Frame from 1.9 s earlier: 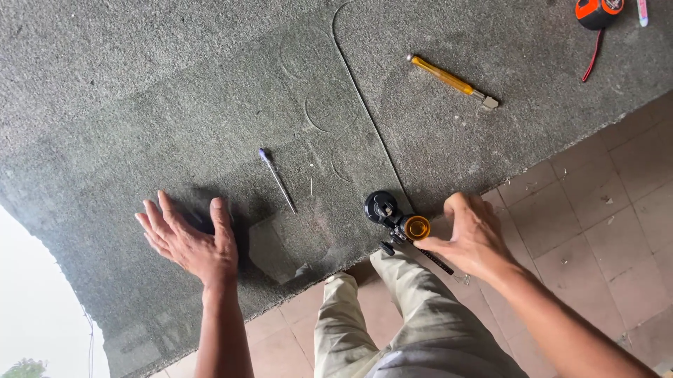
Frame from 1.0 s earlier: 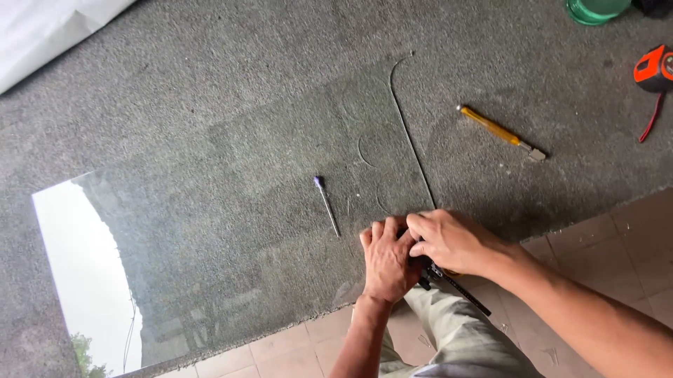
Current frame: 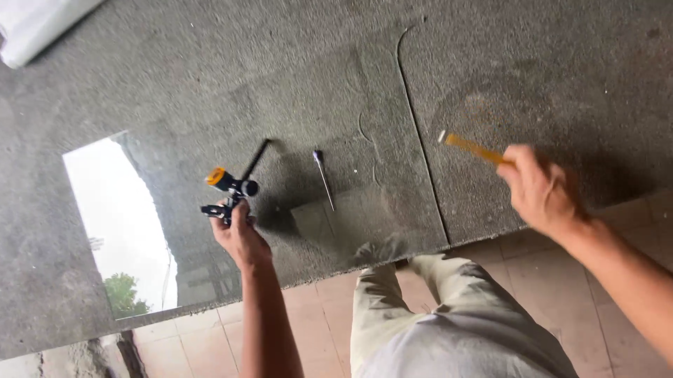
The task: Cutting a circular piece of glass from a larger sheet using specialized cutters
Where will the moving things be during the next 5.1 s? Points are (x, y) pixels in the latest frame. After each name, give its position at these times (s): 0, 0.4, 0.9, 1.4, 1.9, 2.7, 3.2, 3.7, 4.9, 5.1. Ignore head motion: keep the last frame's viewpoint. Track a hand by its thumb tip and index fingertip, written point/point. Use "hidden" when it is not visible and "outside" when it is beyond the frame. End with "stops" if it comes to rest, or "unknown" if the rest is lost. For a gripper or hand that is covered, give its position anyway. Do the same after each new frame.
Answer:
yellow-handled pen-style glass cutter: (487, 154) (454, 231) (480, 219) (505, 180) (494, 111) (355, 43) (351, 43) (352, 46) (369, 81) (371, 87)
large clear glass sheet: (258, 178) (258, 178) (258, 178) (258, 183) (257, 197) stops
left hand: (241, 205)/(229, 205) (241, 196)/(237, 205) (241, 203)/(206, 209) (233, 286)/(236, 299) (202, 232)/(185, 239) (185, 195)/(160, 209) stops
right hand: (499, 166)/(506, 166) (469, 240)/(470, 236) (487, 236)/(495, 228) (498, 198)/(497, 203) (464, 121)/(462, 121) (332, 41)/(342, 46) (332, 40)/(341, 49) (335, 43)/(344, 50) (353, 75)/(361, 84) (355, 81)/(362, 91)

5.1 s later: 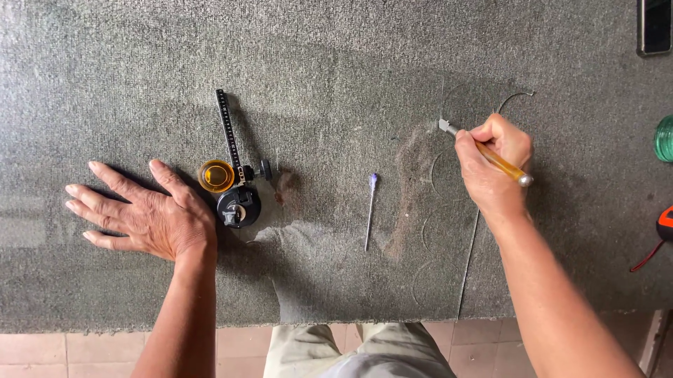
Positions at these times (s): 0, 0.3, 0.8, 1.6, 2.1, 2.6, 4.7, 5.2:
yellow-handled pen-style glass cutter: (486, 151) (483, 166) (478, 187) (471, 218) (467, 244) (463, 269) hidden hidden
right hand: (463, 132)/(471, 148) (462, 145)/(469, 162) (459, 165)/(466, 184) (451, 195)/(458, 213) (446, 219)/(453, 238) (443, 243)/(451, 263) (458, 300)/(450, 283) unknown

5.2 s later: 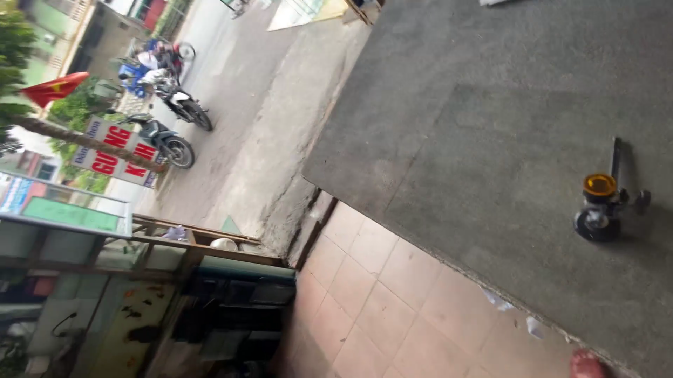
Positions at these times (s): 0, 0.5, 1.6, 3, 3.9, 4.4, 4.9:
large clear glass sheet: (563, 200) (563, 200) (564, 207) (565, 211) (548, 203) (534, 210) (536, 211)

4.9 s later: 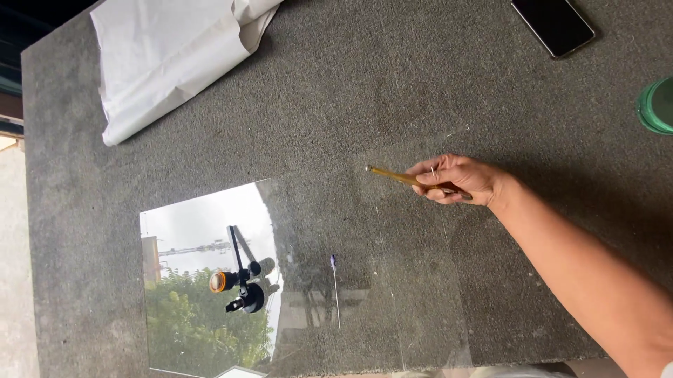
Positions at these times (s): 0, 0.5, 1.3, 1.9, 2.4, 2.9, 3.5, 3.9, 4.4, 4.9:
yellow-handled pen-style glass cutter: (413, 181) (448, 188) (495, 187) (534, 186) (541, 209) (621, 280) (607, 317) (607, 331) (627, 338) (550, 341)
large clear glass sheet: (298, 266) (298, 266) (275, 272) outside stops
narrow glass strip with a curved corner: hidden hidden (460, 248) (500, 242) (503, 249) (516, 255) (510, 259) (512, 263) (514, 265) (511, 278)
right hand: (419, 179)/(407, 180) (453, 200)/(445, 199) (459, 203)/(456, 203) (502, 196)/(508, 204) (529, 223)/(542, 240) (597, 304)/(582, 295) (578, 326)/(583, 325) (574, 338)/(592, 337) (593, 342)/(620, 346) (523, 348)/(535, 347)

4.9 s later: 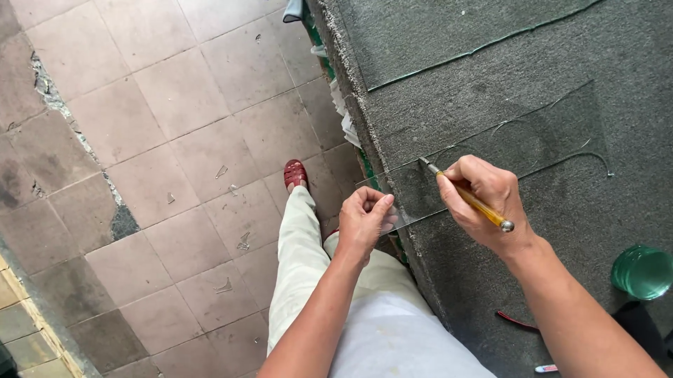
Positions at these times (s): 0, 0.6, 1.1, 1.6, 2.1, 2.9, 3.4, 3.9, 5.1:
yellow-handled pen-style glass cutter: (468, 195) (475, 212) (478, 202) (542, 343) (500, 342) (474, 304) outside outside outside
narrow glass strip with a curved corner: (494, 160) (486, 162) (505, 152) stops
small clear glass piece with circular cut: hidden hidden (392, 208) (493, 240) (504, 251) (494, 241) (504, 262) (472, 348) (485, 375)
left hand: (392, 196)/(389, 202) (389, 199)/(389, 202) (376, 207)/(377, 209) (473, 244)/(473, 231) (427, 270)/(421, 267) (499, 211)/(502, 208) (497, 237)/(493, 235) (463, 326)/(456, 323) (491, 346)/(479, 339)
right hand: (442, 176)/(450, 185) (450, 193)/(458, 204) (486, 207)/(473, 162) (541, 322)/(524, 315) (501, 315)/(499, 322) (480, 279)/(476, 290) (466, 370)/(447, 357) outside outside

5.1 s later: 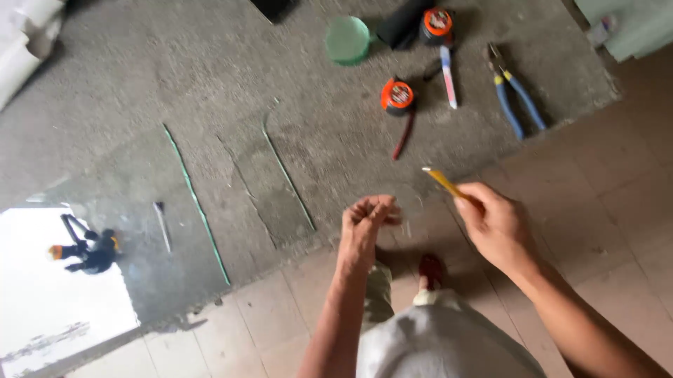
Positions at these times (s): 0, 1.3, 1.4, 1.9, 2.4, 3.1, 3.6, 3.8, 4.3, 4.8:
yellow-handled pen-style glass cutter: (455, 192) (250, 111) (247, 111) (246, 157) (294, 214) (284, 217) (293, 221) (296, 225) (273, 232) (269, 236)
narrow glass strip with a curved corner: (265, 178) (274, 177) (280, 175) (272, 202) (278, 195) (275, 197) (273, 201) (274, 201) (274, 205) (273, 209)
small clear glass piece with circular cut: (412, 206) (335, 122) stops
left hand: (391, 197)/(394, 200) (319, 285)/(315, 289) (316, 283)/(314, 287) (297, 256)/(303, 263) stops
right hand: (461, 202)/(459, 192) (257, 122)/(251, 107) (253, 125)/(252, 106) (246, 176)/(267, 174) (288, 230)/(285, 229) (276, 234)/(280, 235) (281, 235)/(291, 232) (284, 239)/(294, 233) (260, 245)/(275, 243) (259, 253)/(268, 245)

